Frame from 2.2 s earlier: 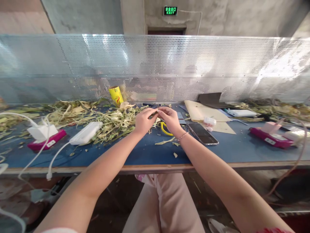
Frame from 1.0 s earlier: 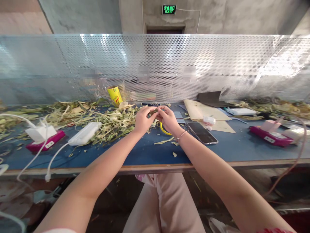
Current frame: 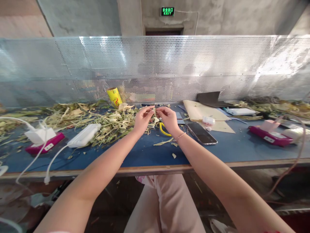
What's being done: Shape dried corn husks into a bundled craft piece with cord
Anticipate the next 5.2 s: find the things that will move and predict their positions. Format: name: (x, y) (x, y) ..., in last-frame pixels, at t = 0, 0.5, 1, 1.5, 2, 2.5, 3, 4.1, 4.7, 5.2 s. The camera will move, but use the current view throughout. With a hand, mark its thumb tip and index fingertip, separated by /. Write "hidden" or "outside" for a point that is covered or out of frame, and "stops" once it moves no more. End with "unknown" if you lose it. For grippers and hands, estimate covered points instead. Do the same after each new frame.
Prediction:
left hand: (154, 111)/(155, 107) (156, 113)/(157, 108) (157, 116)/(158, 111) (157, 115)/(156, 111) (153, 112)/(150, 110) (153, 111)/(151, 113) (153, 113)/(150, 114) (152, 112)/(150, 114) stops

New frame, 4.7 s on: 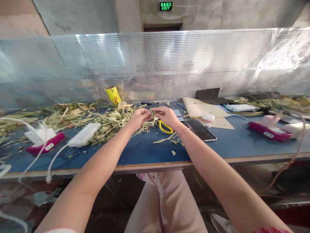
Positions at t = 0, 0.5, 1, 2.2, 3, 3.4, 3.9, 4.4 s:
left hand: (152, 112)/(148, 114) (153, 113)/(149, 114) (151, 113)/(148, 114) (153, 112)/(149, 114) (156, 113)/(152, 114) (158, 114)/(153, 116) (160, 114)/(153, 115) (156, 117)/(152, 115)
right hand: (154, 115)/(150, 110) (155, 115)/(153, 114) (154, 118)/(152, 113) (154, 116)/(151, 113) (157, 111)/(157, 116) (157, 111)/(158, 115) (157, 110)/(158, 115) (155, 111)/(156, 114)

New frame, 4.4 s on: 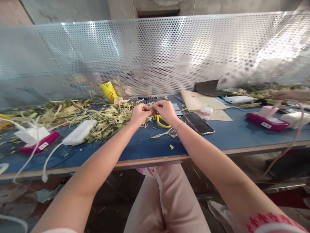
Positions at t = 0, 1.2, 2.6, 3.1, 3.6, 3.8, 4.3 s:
left hand: (153, 112)/(149, 110) (156, 111)/(149, 111) (153, 111)/(145, 110) (152, 107)/(147, 109) (153, 107)/(148, 108) (153, 108)/(148, 108) (153, 104)/(148, 107)
right hand: (152, 106)/(153, 109) (153, 105)/(153, 108) (149, 108)/(154, 111) (152, 103)/(154, 107) (154, 102)/(157, 106) stops

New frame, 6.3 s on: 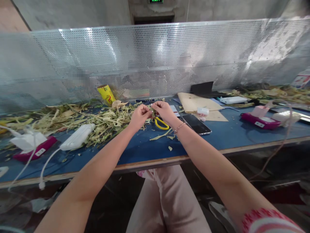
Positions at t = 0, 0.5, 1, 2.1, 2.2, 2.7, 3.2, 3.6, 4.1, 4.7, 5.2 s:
small green dried corn husk bundle: (153, 111) (148, 107) (148, 109) (150, 108) (150, 108) (147, 107) (146, 106) (147, 106) (148, 107) stops
left hand: (155, 111)/(148, 112) (148, 104)/(142, 108) (149, 106)/(142, 108) (150, 107)/(145, 109) (149, 106)/(144, 109) (147, 106)/(143, 109) (146, 104)/(142, 110) (146, 104)/(143, 109) (147, 105)/(144, 108) (149, 107)/(142, 109) (150, 108)/(142, 110)
right hand: (149, 104)/(153, 109) (152, 104)/(154, 107) (148, 108)/(151, 110) (150, 104)/(153, 108) (150, 103)/(153, 108) (146, 109)/(150, 115) (148, 109)/(151, 114) (149, 111)/(154, 115) (149, 108)/(150, 107) (148, 108)/(150, 108) (150, 108)/(153, 111)

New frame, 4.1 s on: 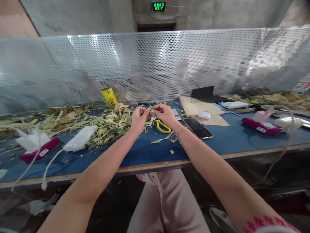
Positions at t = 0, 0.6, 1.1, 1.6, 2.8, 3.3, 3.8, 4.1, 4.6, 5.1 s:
right hand: (152, 111)/(153, 110) (151, 111)/(152, 111) (153, 111)/(156, 114) (154, 111)/(156, 115) (157, 107)/(160, 112) (154, 111)/(157, 114) (152, 109)/(156, 116) (152, 105)/(157, 113) (153, 105)/(157, 112) (152, 111)/(154, 116)

